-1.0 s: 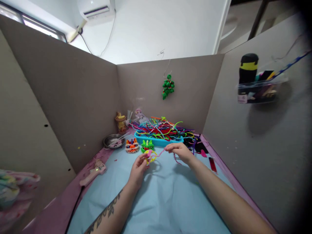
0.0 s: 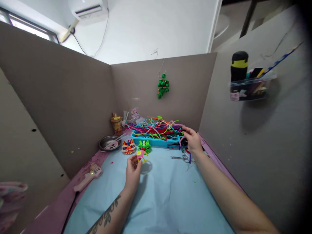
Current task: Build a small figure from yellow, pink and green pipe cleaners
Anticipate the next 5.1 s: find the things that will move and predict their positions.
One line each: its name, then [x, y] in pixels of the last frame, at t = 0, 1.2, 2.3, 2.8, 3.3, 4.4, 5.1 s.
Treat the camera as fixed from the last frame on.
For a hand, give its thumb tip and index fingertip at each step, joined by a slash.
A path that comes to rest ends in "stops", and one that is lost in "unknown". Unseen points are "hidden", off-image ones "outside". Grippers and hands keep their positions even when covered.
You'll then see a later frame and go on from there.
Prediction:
pink and yellow pipe cleaner figure: [142, 156] [149, 164] hidden hidden [157, 173] stops
long lime green pipe cleaner: hidden hidden [155, 123] [158, 101] [161, 121] [159, 155] [154, 158]
blue pipe cleaner: hidden hidden [153, 119] [161, 104] hidden hidden hidden
left hand: [141, 161]/[137, 156] [147, 161]/[145, 159] unknown
right hand: [184, 132]/[182, 127] [159, 152]/[158, 154] [156, 120]/[155, 121] [161, 103]/[161, 101] [163, 114]/[160, 112] [162, 154]/[159, 154] [167, 160]/[165, 161]

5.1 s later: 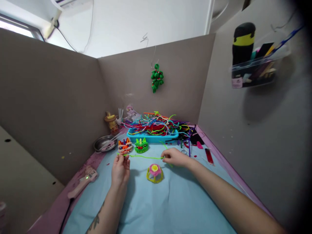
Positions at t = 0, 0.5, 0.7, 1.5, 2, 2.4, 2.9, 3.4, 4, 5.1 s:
long lime green pipe cleaner: [150, 158] [154, 150] [156, 147] [158, 147] [159, 142] [163, 136] [156, 149] [144, 156] [148, 153] [156, 158]
left hand: [122, 154]/[122, 154] [120, 154]/[118, 153] [121, 154]/[119, 153] [120, 155]/[117, 157] [120, 153]/[119, 154] [130, 155]/[131, 154] [152, 155]/[156, 149] [142, 158]/[142, 160] [145, 154]/[145, 154] [154, 160]/[152, 157]
right hand: [164, 159]/[162, 160] [167, 149]/[164, 150] [168, 146]/[169, 147] [172, 142]/[174, 144] [173, 139]/[174, 142] [180, 133]/[180, 135] [165, 146]/[161, 149] [164, 151]/[161, 152] [162, 158]/[155, 159] [159, 157]/[158, 158]

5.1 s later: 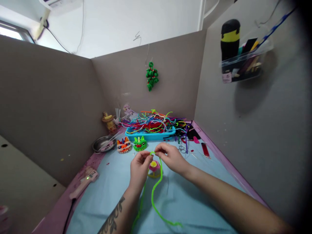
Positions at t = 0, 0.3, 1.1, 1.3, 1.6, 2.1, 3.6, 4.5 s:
long lime green pipe cleaner: [154, 154] [153, 155] [154, 158] [154, 159] [153, 161] [155, 155] [153, 156] [152, 161]
left hand: [152, 156]/[150, 154] [152, 157]/[151, 155] [152, 157]/[153, 158] [152, 156]/[153, 161] [153, 157]/[151, 164] [145, 155]/[145, 150] [155, 155]/[152, 164] [151, 159]/[151, 164]
right hand: [156, 153]/[155, 154] [155, 155]/[156, 156] [156, 157]/[154, 159] [156, 157]/[154, 160] [155, 161]/[154, 163] [159, 155]/[157, 157] [157, 158]/[155, 162] [156, 159]/[155, 161]

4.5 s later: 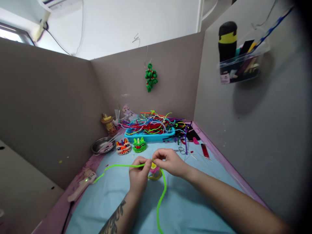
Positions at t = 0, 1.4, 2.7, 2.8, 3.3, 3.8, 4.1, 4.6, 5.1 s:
right hand: [155, 161]/[154, 163] [155, 163]/[155, 166] [154, 163]/[153, 166] [155, 160]/[153, 163] [151, 168]/[150, 161] [150, 165]/[154, 166] [151, 166]/[154, 166] [153, 166]/[153, 166] [151, 163]/[153, 167]

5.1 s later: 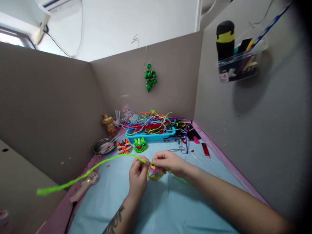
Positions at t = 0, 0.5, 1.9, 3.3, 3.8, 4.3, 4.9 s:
right hand: [152, 163]/[154, 167] [153, 165]/[151, 163] [154, 166]/[154, 168] [155, 170]/[158, 170] [153, 170]/[156, 170] [155, 163]/[154, 167] [150, 165]/[154, 169]

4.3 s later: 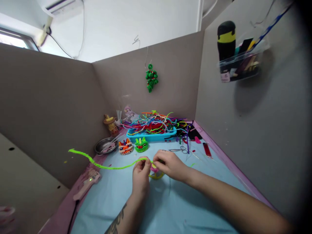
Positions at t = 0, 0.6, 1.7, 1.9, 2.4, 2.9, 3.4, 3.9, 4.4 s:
long lime green pipe cleaner: [152, 162] [152, 164] [149, 156] [149, 157] [149, 153] [151, 149] [151, 148] [150, 155] [151, 153]
left hand: [148, 160]/[149, 163] [150, 161]/[151, 164] [128, 159]/[131, 158] [127, 159]/[130, 158] [128, 159]/[130, 156] [122, 160]/[118, 157] [120, 159]/[120, 159] [117, 160]/[115, 163] [119, 160]/[115, 159]
right hand: [156, 163]/[155, 166] [152, 165]/[156, 169] [158, 154]/[157, 156] [159, 154]/[158, 157] [158, 153]/[158, 155] [162, 149]/[160, 151] [162, 148]/[161, 150] [161, 152]/[161, 156] [162, 151]/[162, 154]

